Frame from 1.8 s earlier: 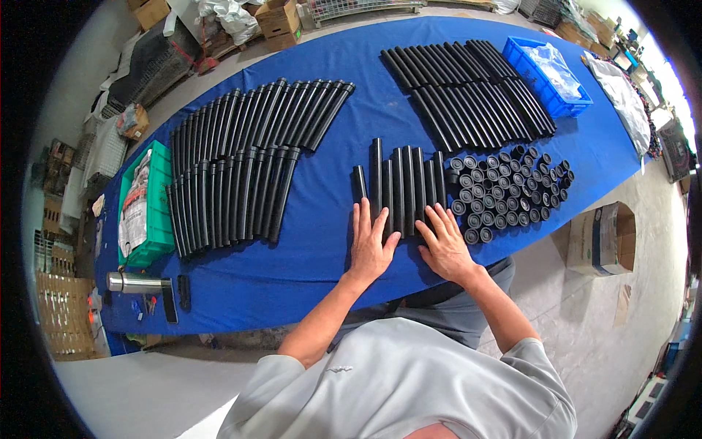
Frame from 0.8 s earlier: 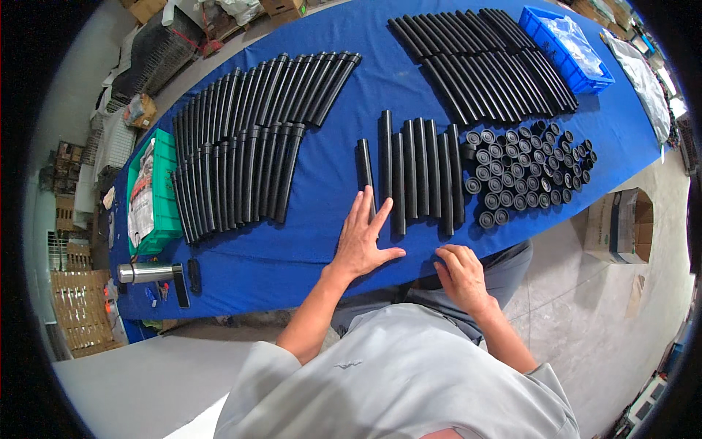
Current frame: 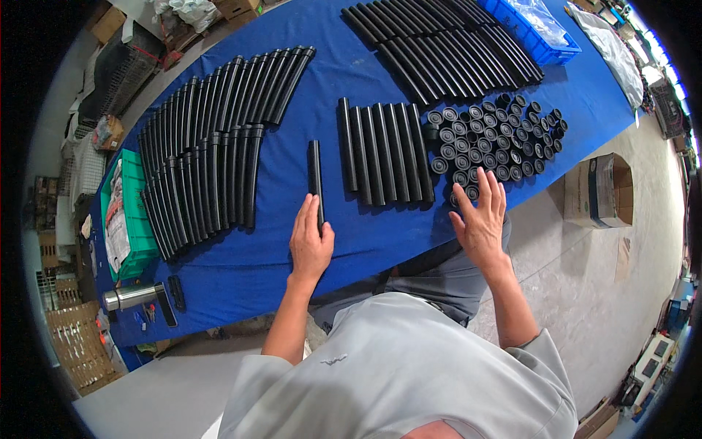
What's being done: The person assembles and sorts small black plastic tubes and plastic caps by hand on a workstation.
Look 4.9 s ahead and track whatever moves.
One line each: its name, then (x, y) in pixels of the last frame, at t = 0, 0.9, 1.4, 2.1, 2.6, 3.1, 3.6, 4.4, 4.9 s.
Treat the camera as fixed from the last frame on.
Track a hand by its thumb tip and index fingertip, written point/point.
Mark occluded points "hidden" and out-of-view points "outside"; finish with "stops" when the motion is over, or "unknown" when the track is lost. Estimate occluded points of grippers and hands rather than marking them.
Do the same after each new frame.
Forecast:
black plastic tube: (316, 189) (305, 223) (302, 224) (328, 267) (337, 270) (347, 284) (347, 290) (322, 268) (330, 267)
round black plastic cap: (455, 198) (408, 223) stops
left hand: (323, 224)/(314, 195) (305, 245)/(290, 226) (298, 245)/(287, 230) (322, 285)/(314, 261) (322, 285)/(324, 281) (340, 302)/(339, 295) (334, 293)/(344, 290) (312, 269)/(330, 271) (320, 278)/(308, 262)
right hand: (458, 211)/(459, 186) (414, 235)/(409, 209) (386, 264)/(388, 226) (342, 277)/(334, 259) (345, 283)/(336, 268) (355, 291)/(347, 282) (357, 295)/(346, 288) (351, 274)/(342, 255) (351, 275)/(337, 258)

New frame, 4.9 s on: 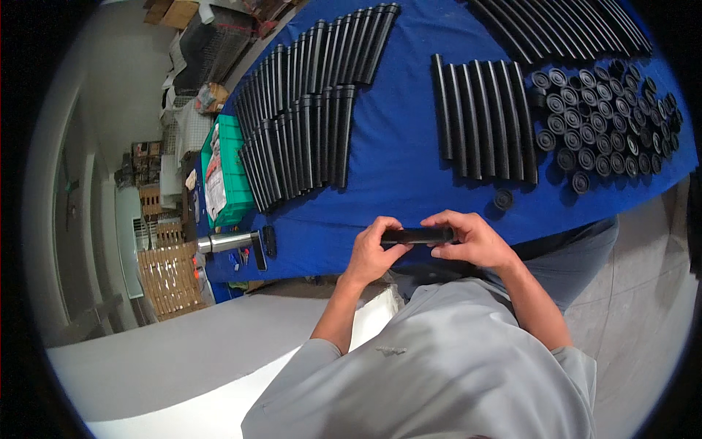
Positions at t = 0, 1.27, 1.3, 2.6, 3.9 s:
black plastic tube: (417, 236) (423, 262) (423, 262) (404, 219) (419, 195)
left hand: (408, 245)/(398, 226) (411, 275)/(413, 262) (410, 274)/(412, 263) (391, 233)/(386, 219) (434, 200)/(440, 186)
right hand: (436, 249)/(423, 229) (437, 275)/(419, 252) (437, 274)/(419, 251) (438, 232)/(435, 223) (488, 215)/(491, 186)

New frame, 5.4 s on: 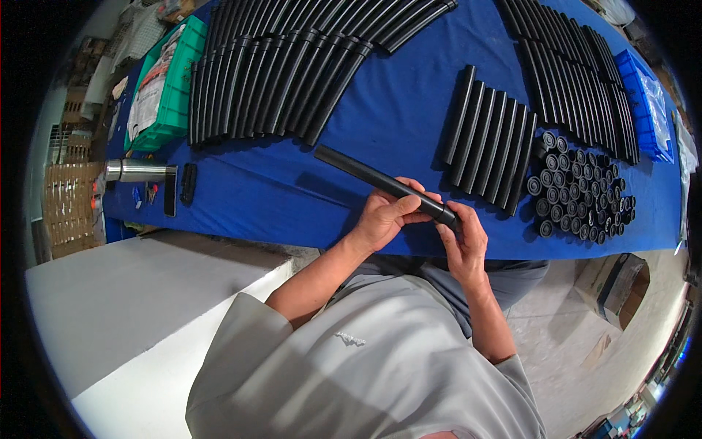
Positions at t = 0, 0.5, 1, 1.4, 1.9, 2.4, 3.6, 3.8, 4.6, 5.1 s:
black plastic tube: (386, 184) (386, 184) (391, 188) (403, 209) (405, 208) (403, 211) (392, 211) (394, 210) (390, 210) (388, 210)
round black plastic cap: (453, 221) (449, 217) (456, 219) (464, 242) (466, 243) (463, 241) hidden hidden hidden hidden
left hand: (414, 197)/(420, 187) (413, 197)/(420, 187) (412, 201)/(422, 191) (375, 196)/(389, 183) (383, 200)/(391, 187) (382, 209)/(388, 192) (372, 203)/(381, 190) stops
right hand: (440, 227)/(450, 205) (443, 223)/(452, 202) (434, 226)/(444, 200) (445, 238)/(451, 223) (445, 240)/(454, 222) (442, 238)/(445, 229) (419, 247)/(430, 224) (420, 248)/(427, 227) (421, 243)/(425, 226) (414, 245)/(421, 222)

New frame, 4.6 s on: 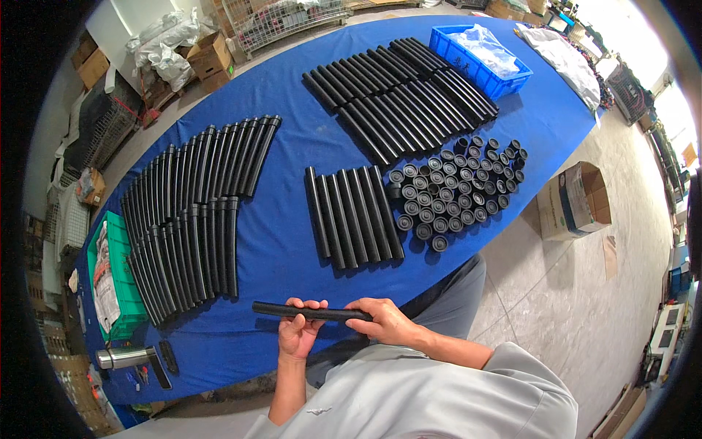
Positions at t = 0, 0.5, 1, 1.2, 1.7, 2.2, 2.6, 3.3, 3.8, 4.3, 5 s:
black plastic tube: (313, 313) (311, 314) (309, 311) (311, 312) (311, 312) (310, 311) (310, 312) (320, 305) stops
round black plastic cap: hidden hidden hidden hidden (367, 319) (365, 320) (363, 320) (378, 306) stops
right hand: (349, 322)/(347, 309) (347, 327)/(342, 308) (348, 324)/(343, 305) (349, 329)/(345, 310) (348, 326)/(344, 308) (347, 326)/(344, 309) (348, 332)/(344, 320) (362, 323)/(360, 310) (365, 314)/(363, 300) stops

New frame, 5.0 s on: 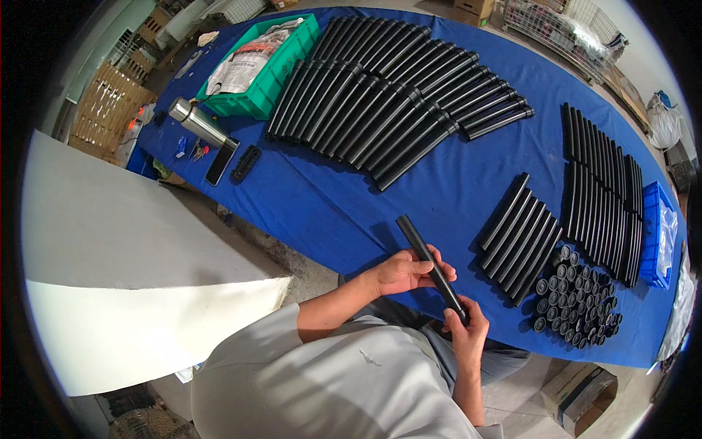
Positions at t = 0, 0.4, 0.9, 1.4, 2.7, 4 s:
black plastic tube: (433, 269) (434, 269) (437, 271) (435, 269) (428, 275) (428, 155)
round black plastic cap: (463, 318) (464, 316) (467, 317) (465, 316) (475, 299) (458, 135)
left hand: (430, 264)/(439, 259) (427, 263)/(437, 257) (431, 264)/(441, 257) (431, 262)/(440, 258) (431, 289)/(444, 277) (437, 160)/(431, 144)
right hand: (451, 309)/(460, 297) (446, 309)/(450, 300) (451, 311)/(463, 299) (456, 307)/(466, 294) (454, 301)/(468, 278) (461, 293)/(465, 281)

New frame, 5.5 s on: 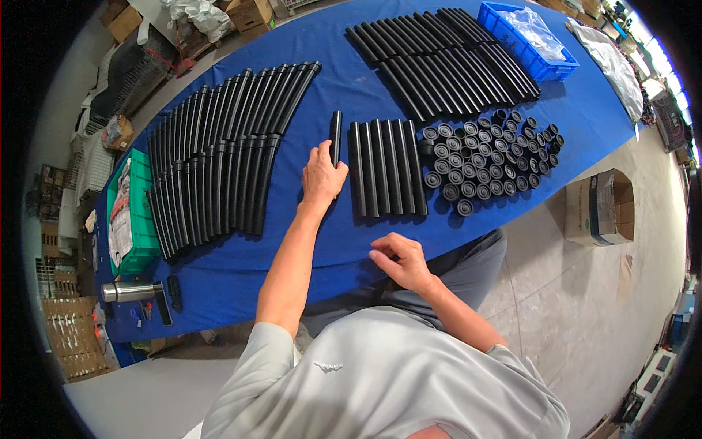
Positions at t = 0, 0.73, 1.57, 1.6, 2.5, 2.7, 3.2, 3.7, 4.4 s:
black plastic tube: (333, 153) (300, 222) (299, 215) (300, 213) (296, 221) (283, 252) (309, 280) (321, 274) (323, 293)
round black plastic cap: (464, 207) (464, 210) (392, 238) (393, 238) (383, 234) stops
left hand: (339, 161)/(327, 142) (309, 237)/(300, 208) (316, 235)/(307, 207) (316, 235)/(308, 207) (317, 233)/(315, 216) (311, 261)/(301, 243) (314, 278)/(304, 265) (308, 287)/(293, 257) (322, 311)/(315, 302)
right hand: (373, 255)/(375, 245) (455, 215)/(473, 211) (393, 252)/(410, 231) (395, 254)/(412, 233) (407, 253)/(426, 231) (387, 287)/(391, 278) (332, 293)/(318, 255) (321, 289)/(312, 267) (324, 305)/(319, 294)

